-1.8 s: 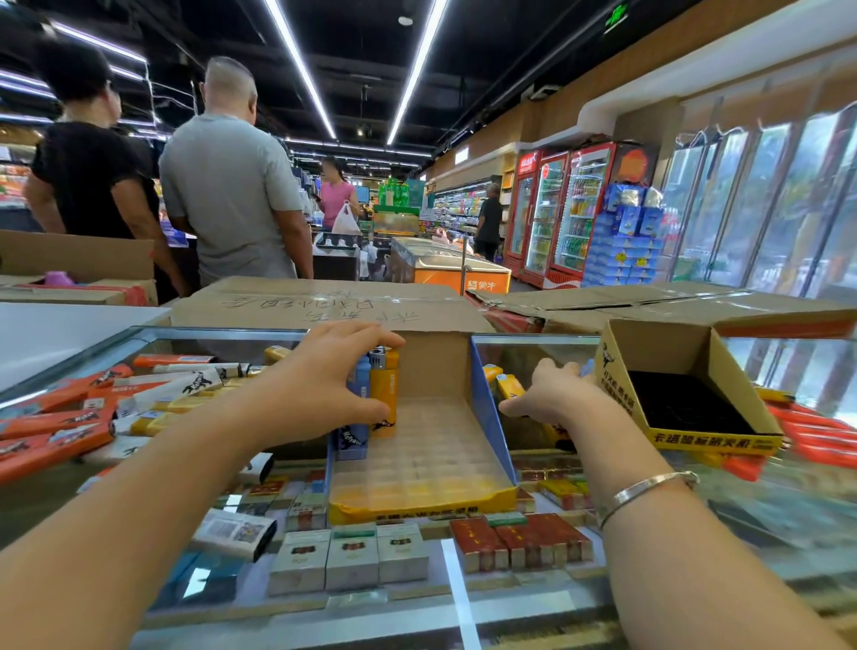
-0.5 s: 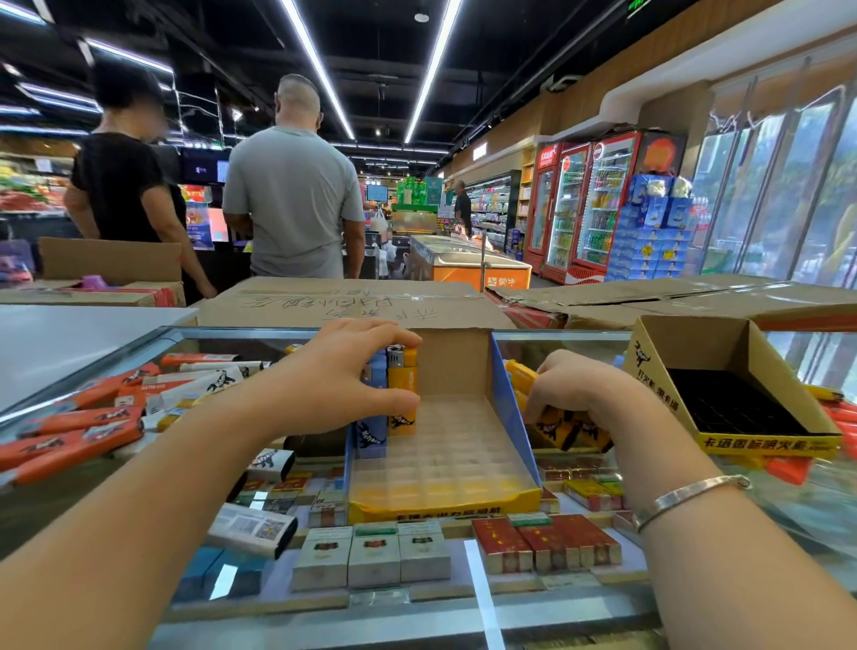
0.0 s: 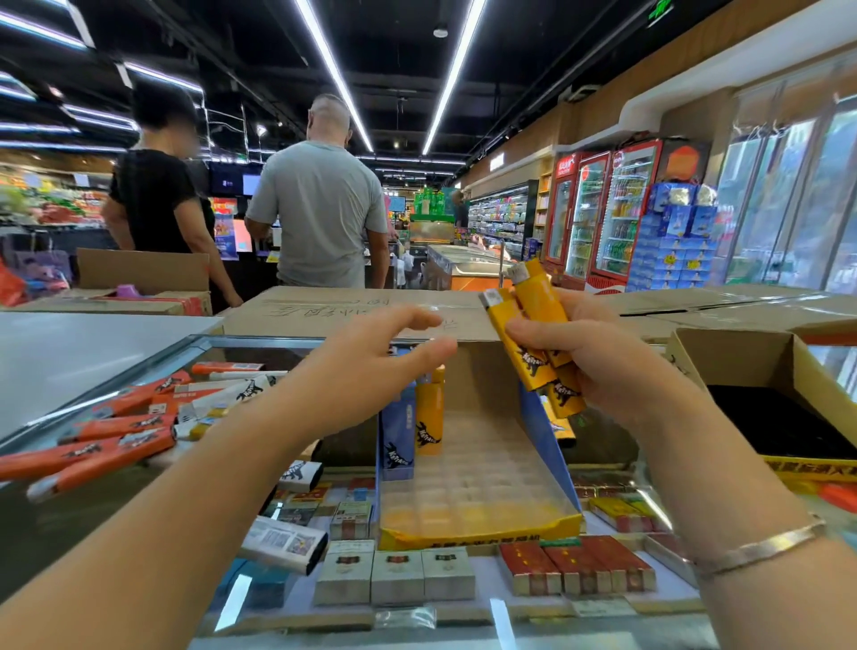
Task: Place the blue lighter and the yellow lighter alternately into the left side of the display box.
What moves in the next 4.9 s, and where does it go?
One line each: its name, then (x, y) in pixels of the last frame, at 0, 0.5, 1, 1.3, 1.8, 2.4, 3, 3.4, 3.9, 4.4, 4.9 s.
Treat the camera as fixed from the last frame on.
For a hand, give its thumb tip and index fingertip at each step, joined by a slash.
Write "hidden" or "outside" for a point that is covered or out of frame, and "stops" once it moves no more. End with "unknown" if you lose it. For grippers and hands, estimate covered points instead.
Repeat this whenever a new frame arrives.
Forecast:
yellow lighter: (520, 342) (449, 380) (436, 408) (435, 410) (430, 426) (428, 435) (428, 435) hidden hidden hidden hidden
yellow lighter: (562, 386) (501, 410) (519, 390) (518, 392) (505, 377) (462, 349) (437, 367) (431, 417) (430, 431) stops
yellow lighter: (542, 307) (478, 323) (517, 312) (516, 311) (517, 317) (528, 298) (542, 316) (535, 321) (506, 320) (454, 332) (440, 354)
left hand: (458, 339)/(458, 312) (446, 325)/(442, 311) (451, 376)/(479, 345) (451, 375)/(466, 357) (456, 376)/(464, 371) (481, 351)/(460, 301) (468, 343)/(471, 304) (464, 395)/(449, 372) (468, 384)/(445, 389) (456, 300)/(453, 259) (459, 330)/(458, 292)
right hand: (500, 329)/(493, 312) (435, 343)/(435, 328) (475, 322)/(480, 320) (473, 324)/(478, 324) (481, 348)/(476, 316) (471, 324)/(466, 283) (548, 252)/(516, 312) (519, 282)/(488, 298) (500, 281)/(470, 292) (442, 378)/(433, 332) (496, 308)/(499, 308)

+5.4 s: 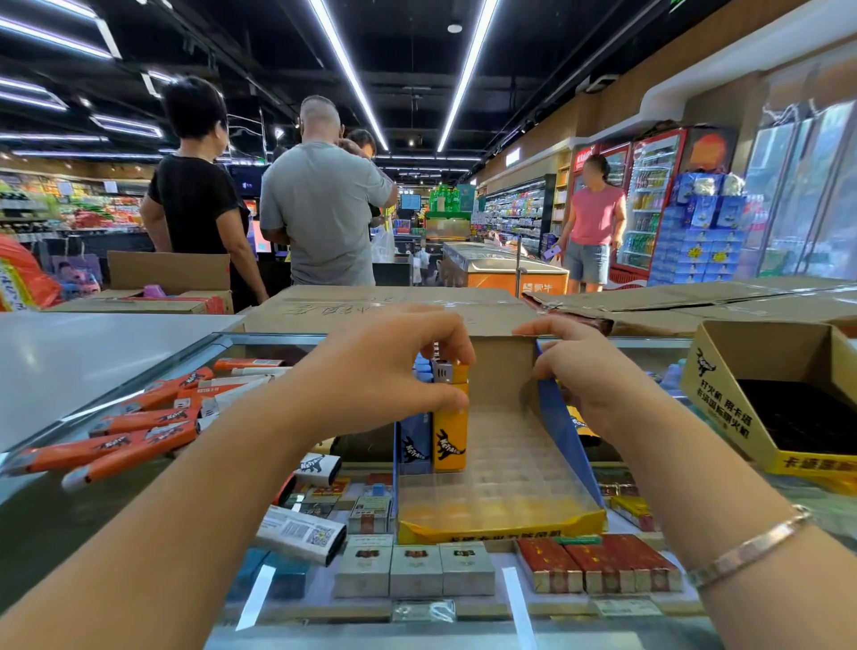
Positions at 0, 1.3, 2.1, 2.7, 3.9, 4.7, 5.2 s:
yellow lighter: (450, 420) (422, 419) (430, 424) stops
yellow lighter: (581, 421) (577, 419) hidden hidden (557, 342) (478, 333) (439, 306)
yellow lighter: hidden (543, 381) (540, 387) (530, 387) hidden (510, 295) (549, 285)
blue lighter: hidden (526, 365) (525, 366) hidden hidden (527, 371) (537, 330)
left hand: (478, 396)/(480, 363) (457, 427)/(458, 383) (457, 422)/(452, 381) (458, 423)/(451, 384) (460, 426)/(452, 385) (480, 337)/(480, 291) (473, 326)/(467, 289)
right hand: (540, 371)/(509, 336) (558, 413)/(580, 397) (554, 402)/(520, 373) (520, 401)/(501, 369) (554, 373)/(552, 365) (474, 309)/(470, 334) (509, 273)/(503, 306)

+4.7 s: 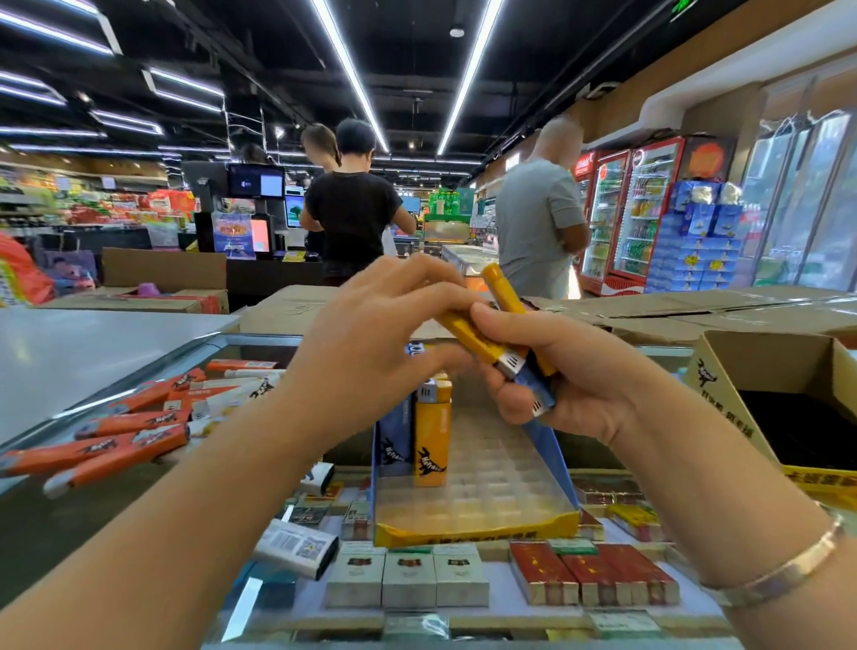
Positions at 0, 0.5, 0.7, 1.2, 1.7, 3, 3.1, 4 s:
yellow lighter: (479, 342) (438, 312) (447, 338) (435, 418) (431, 436) (433, 447) stops
yellow lighter: (512, 303) (552, 293) (541, 300) (535, 304) (532, 304) (533, 295) (539, 295) (541, 303)
blue lighter: (532, 385) (541, 340) (532, 351) (524, 356) (522, 357) (469, 337) (463, 327) (387, 395)
left hand: (481, 345)/(481, 297) (473, 333)/(468, 296) (470, 335)/(466, 325) (467, 390)/(475, 374) (463, 417)/(457, 380) (467, 344)/(469, 319) (471, 335)/(467, 320) (426, 375)/(427, 347)
right hand: (475, 316)/(470, 341) (511, 279)/(504, 313) (495, 293)/(493, 327) (490, 299)/(490, 331) (485, 302)/(488, 332) (487, 311)/(479, 318) (496, 291)/(470, 320) (486, 295)/(494, 308)

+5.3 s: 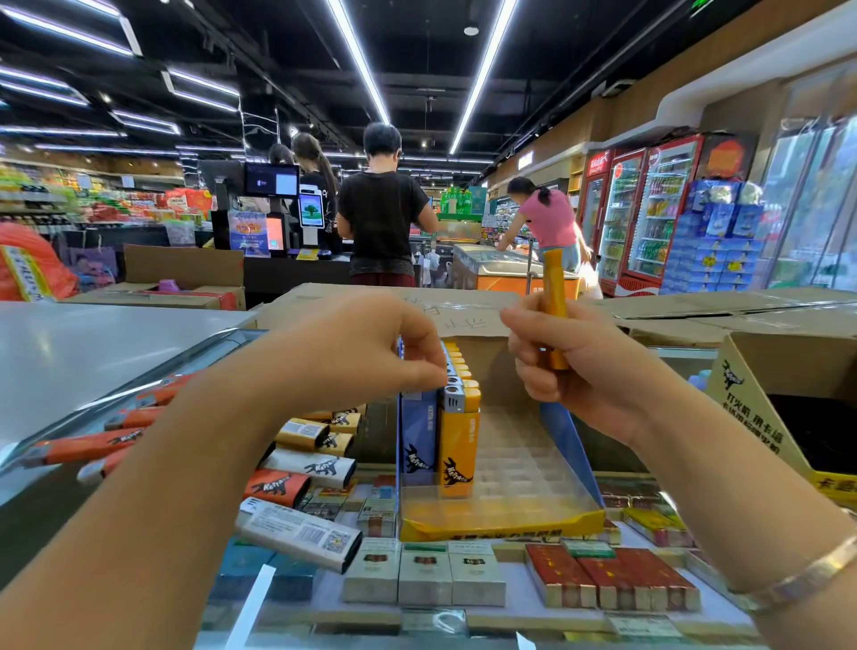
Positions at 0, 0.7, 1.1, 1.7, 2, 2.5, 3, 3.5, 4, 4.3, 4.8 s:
yellow lighter: (554, 307) (483, 306) (513, 317) (476, 435) (465, 445) (464, 452) (435, 449) (424, 434) (429, 441) (481, 445) (481, 445)
blue lighter: hidden hidden hidden hidden hidden hidden hidden hidden (531, 382) (592, 356) (547, 327)
blue lighter: hidden hidden hidden hidden hidden hidden hidden hidden hidden (604, 362) (582, 318)
blue and yellow display box: (494, 454) (494, 454) (494, 454) (494, 454) (494, 454) (494, 454) (458, 448) (458, 435) (465, 440) (516, 441) (516, 441)
left hand: (462, 374)/(450, 382) (482, 296)/(477, 261) (487, 308)/(494, 284) (515, 414)/(494, 387) (501, 423)/(477, 391) (496, 460)/(521, 382) (455, 462)/(446, 411) (448, 460)/(446, 403) (455, 459)/(449, 412) (500, 450)/(500, 388) (541, 408)/(548, 300)
right hand: (497, 317)/(521, 329) (471, 345)/(476, 339) (524, 314)/(490, 369) (512, 349)/(513, 329) (510, 347)/(512, 326) (534, 370)/(512, 337) (564, 363)/(546, 346) (463, 367)/(458, 376) (536, 404)/(533, 397) (566, 366)/(571, 356) (530, 296)/(516, 296)

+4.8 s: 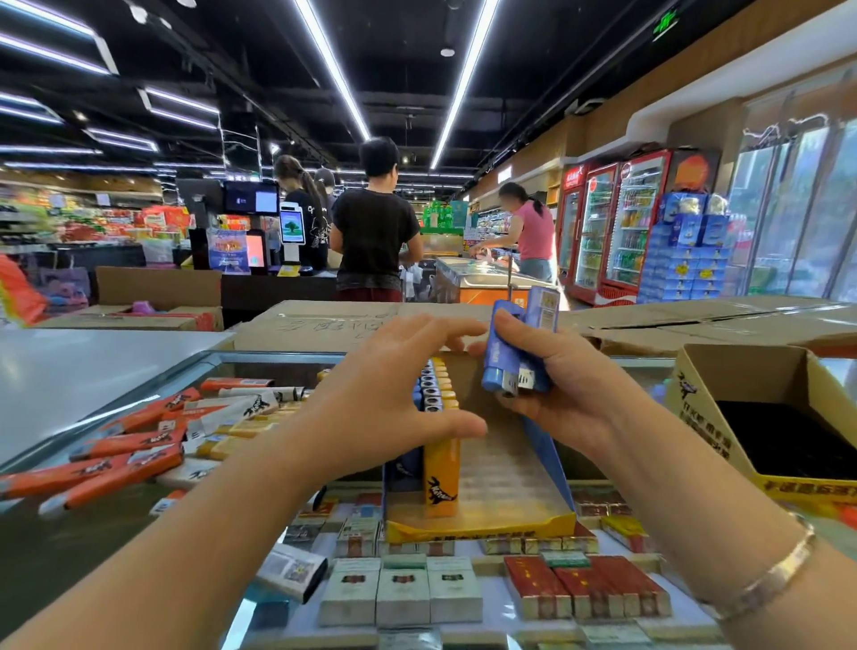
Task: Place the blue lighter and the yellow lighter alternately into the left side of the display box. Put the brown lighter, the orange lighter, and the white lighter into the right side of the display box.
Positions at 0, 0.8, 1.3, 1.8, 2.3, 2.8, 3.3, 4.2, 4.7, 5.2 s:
blue lighter: (503, 348) (428, 320) (383, 368) (400, 442) (400, 457) (400, 457) (400, 457) hidden hidden hidden
blue lighter: (538, 338) (512, 338) (519, 342) (516, 345) (504, 346) (466, 338) (408, 365) (402, 465) stops
white lighter with QR label: (288, 571) (288, 571) (288, 571) (288, 571) (288, 571) (288, 571) (288, 571) (288, 571) (288, 571) (263, 552)
left hand: (497, 427)/(503, 323) (403, 283)/(429, 258) (388, 328)/(411, 298) (418, 409)/(428, 391) (440, 406)/(419, 410) (457, 354)/(470, 330) (416, 298)/(424, 293) (429, 430)/(413, 408) (408, 401)/(404, 393) (310, 558)/(322, 515)
right hand: (488, 319)/(479, 317) (474, 334)/(463, 326) (489, 309)/(472, 329) (486, 310)/(468, 334) (494, 313)/(461, 337) (485, 325)/(481, 320) (498, 320)/(495, 327) (503, 337)/(499, 347) (503, 340)/(501, 352) (500, 388)/(496, 339)

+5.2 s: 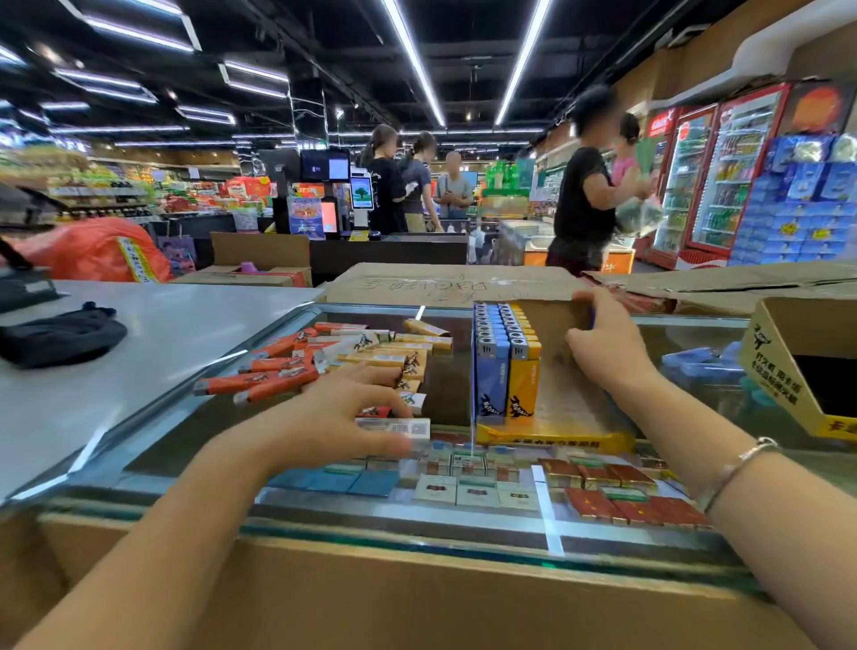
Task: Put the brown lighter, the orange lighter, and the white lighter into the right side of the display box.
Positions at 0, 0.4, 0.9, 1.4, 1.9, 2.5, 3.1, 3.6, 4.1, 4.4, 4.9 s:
white lighter: hidden hidden hidden hidden hidden hidden (520, 266) (567, 254) (574, 336) stops
bunch of brown and white lighters: (382, 367) (382, 367) (425, 362) (441, 350) (423, 320) (434, 289) (524, 210) (462, 265) (457, 289) stops
white lighter with QR label: (394, 429) (412, 410) (439, 377) (444, 375) (441, 387) hidden hidden hidden hidden hidden hidden
left hand: (421, 442)/(425, 418) (430, 419)/(416, 353) (438, 395)/(431, 367) (449, 385)/(426, 377) (441, 348)/(423, 359) (450, 296)/(438, 304) (543, 219)/(515, 197) (474, 212)/(464, 232) (449, 230)/(461, 282) (444, 238)/(455, 283) (444, 235)/(455, 283)
right hand: (572, 332)/(570, 289) (565, 328)/(570, 298) (563, 330)/(568, 296) (563, 331)/(568, 297) (561, 327)/(567, 298) (563, 327)/(566, 297) (523, 272)/(529, 237) (571, 266)/(568, 244) (574, 305)/(565, 296) (575, 305)/(564, 293) (568, 300)/(558, 291)

